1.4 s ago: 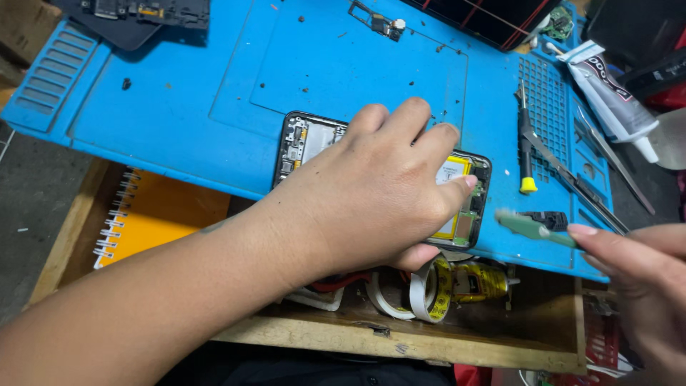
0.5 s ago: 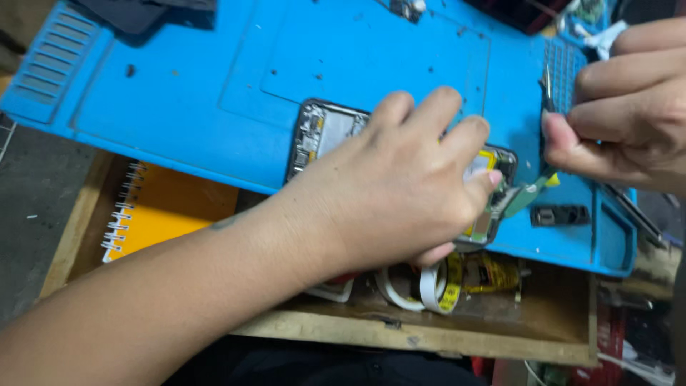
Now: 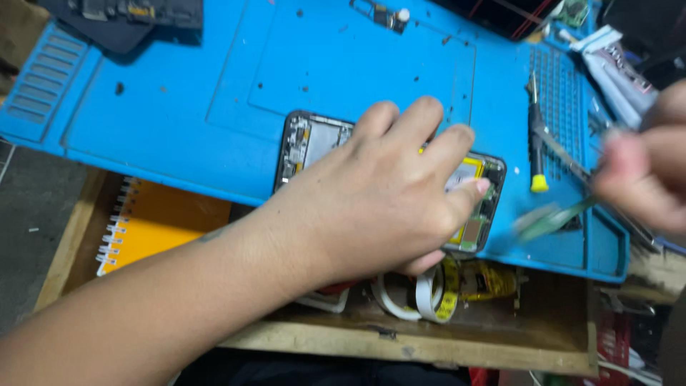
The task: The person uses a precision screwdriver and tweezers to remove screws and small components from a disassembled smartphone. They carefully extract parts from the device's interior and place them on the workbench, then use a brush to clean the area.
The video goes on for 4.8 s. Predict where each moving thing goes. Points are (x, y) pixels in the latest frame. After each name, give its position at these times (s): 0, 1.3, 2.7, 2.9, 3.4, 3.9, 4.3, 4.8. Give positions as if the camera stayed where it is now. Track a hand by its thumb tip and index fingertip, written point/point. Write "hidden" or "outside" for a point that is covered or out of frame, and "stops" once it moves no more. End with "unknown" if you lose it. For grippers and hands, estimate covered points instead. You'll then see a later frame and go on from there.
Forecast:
green toothbrush: (568, 212) hidden (641, 180) stops
slim metal utility knife: (579, 173) (592, 180) (590, 231) (591, 237) (593, 252) (596, 268) (595, 253) (588, 250)
left hand: (436, 240)/(471, 187) (446, 246)/(489, 236) (462, 249)/(435, 227) (461, 245)/(434, 230) (464, 248)/(426, 223) (461, 246)/(453, 221) (463, 246)/(470, 228) (467, 248)/(455, 225)
right hand: (520, 178)/(544, 185) (552, 171)/(568, 145) (530, 254)/(496, 232) (524, 261)/(496, 236) (539, 280)/(493, 240) (537, 284)/(504, 246) (521, 258)/(512, 242) (524, 264)/(501, 242)

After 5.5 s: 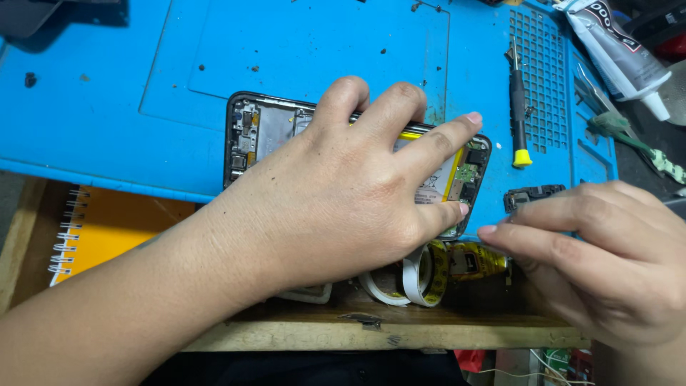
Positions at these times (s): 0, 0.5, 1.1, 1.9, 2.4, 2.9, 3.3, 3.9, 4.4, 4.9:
slim metal utility knife: (587, 220) (574, 201) hidden hidden (572, 178) hidden hidden hidden (659, 218) (608, 176)
left hand: (437, 230)/(440, 205) (440, 236)/(414, 203) (437, 229)/(406, 203) (438, 231)/(407, 206) (444, 235)/(400, 209) (430, 230)/(406, 208) (441, 232)/(412, 206) (428, 226)/(465, 209) (434, 222)/(446, 205) (436, 217)/(437, 205)
right hand: (503, 249)/(495, 229) (494, 239)/(477, 219) (523, 258)/(474, 231) (507, 250)/(482, 223) (477, 242)/(478, 228) (517, 249)/(481, 231) (480, 249)/(475, 236) (545, 248)/(531, 221) (589, 225)/(562, 209) (516, 197)/(507, 182)

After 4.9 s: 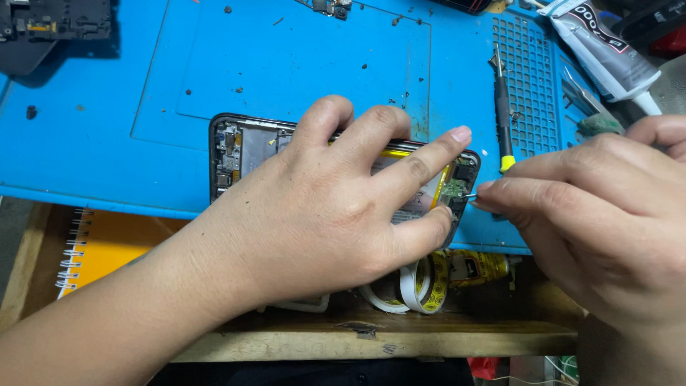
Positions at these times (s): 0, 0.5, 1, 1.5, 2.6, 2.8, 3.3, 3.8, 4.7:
slim metal utility knife: (584, 179) (577, 141) (572, 130) (582, 168) (597, 198) (594, 199) (582, 201) (581, 201) (586, 188)
left hand: (416, 226)/(417, 214) (419, 232)/(413, 210) (417, 232)/(414, 211) (431, 240)/(428, 211) (445, 239)/(430, 205) (439, 237)/(435, 203) (437, 237)/(436, 204) (440, 236)/(437, 202) (430, 240)/(450, 211)
right hand: (499, 202)/(487, 189) (499, 195)/(492, 190) (491, 219)/(498, 202) (509, 223)/(499, 212) (496, 207)/(502, 198) (496, 210)/(499, 200) (504, 224)/(489, 199) (501, 219)/(486, 198) (493, 210)/(484, 187)

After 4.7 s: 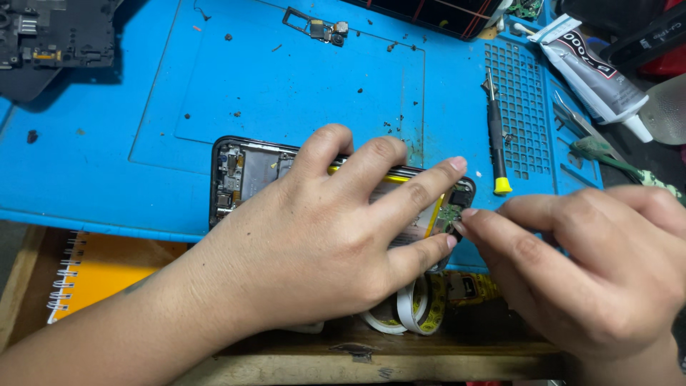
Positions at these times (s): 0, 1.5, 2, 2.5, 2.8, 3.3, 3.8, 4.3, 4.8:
opened smartphone with yellow-edged battery: (339, 203) (331, 214) stops
slim metal utility knife: (575, 214) (569, 179) (569, 179) (568, 190) (569, 177) (568, 192) (578, 184) (598, 203) (598, 189)
left hand: (423, 264)/(442, 236) (401, 289)/(446, 236) (401, 292)/(447, 236) (402, 292)/(447, 237) (401, 293)/(445, 238) (402, 292)/(447, 237) (402, 291)/(451, 239) (396, 292)/(442, 238) (393, 290)/(441, 240)
right hand: (486, 233)/(475, 212) (474, 230)/(457, 201) (474, 232)/(459, 203) (480, 233)/(463, 206) (470, 228)/(456, 200) (484, 235)/(467, 205) (478, 229)/(461, 205) (488, 232)/(469, 209) (485, 235)/(458, 204)

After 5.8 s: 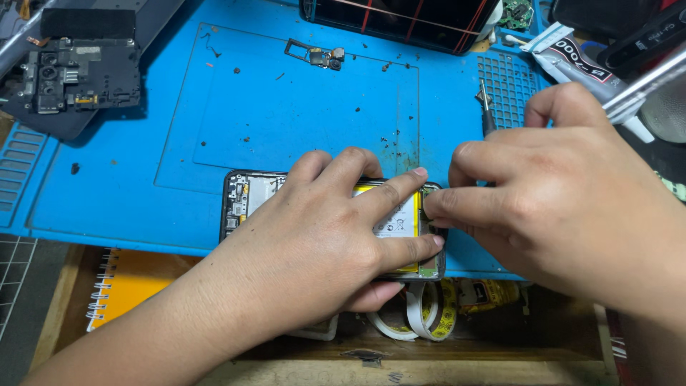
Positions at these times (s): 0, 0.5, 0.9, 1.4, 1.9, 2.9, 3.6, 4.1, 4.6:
slim metal utility knife: (568, 135) (566, 149) (568, 150) (573, 191) (576, 216) (542, 247) (517, 291) (521, 292) (498, 238)
left hand: (390, 292)/(432, 246) (392, 293)/(434, 242) (391, 292)/(430, 243) (393, 293)/(440, 243) (403, 282)/(443, 240) (404, 266)/(441, 238) (416, 264)/(434, 236) (410, 277)/(447, 233) (399, 298)/(438, 227)
right hand: (461, 225)/(439, 209) (465, 226)/(440, 211) (468, 224)/(443, 208) (497, 219)/(466, 190) (486, 226)/(465, 186) (481, 230)/(480, 199) (494, 280)/(456, 243) (492, 279)/(458, 245) (488, 249)/(469, 216)

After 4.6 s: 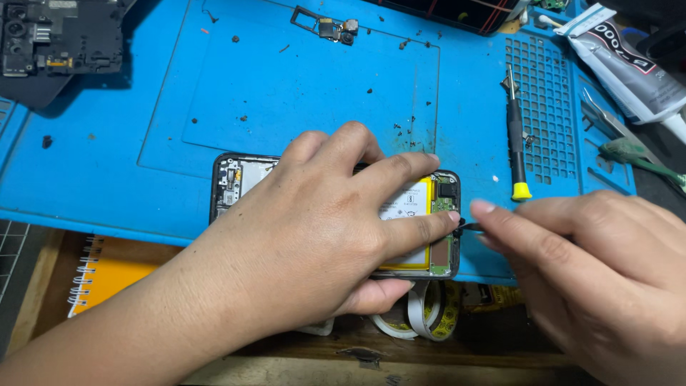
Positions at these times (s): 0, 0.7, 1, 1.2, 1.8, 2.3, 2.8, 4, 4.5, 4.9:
right hand: (502, 247)/(485, 210) (505, 274)/(467, 223) (499, 275)/(465, 222) (499, 275)/(465, 222) (499, 278)/(463, 222) (494, 268)/(462, 224) (493, 270)/(462, 225) (508, 277)/(470, 227) (506, 288)/(464, 217) (505, 288)/(459, 223)

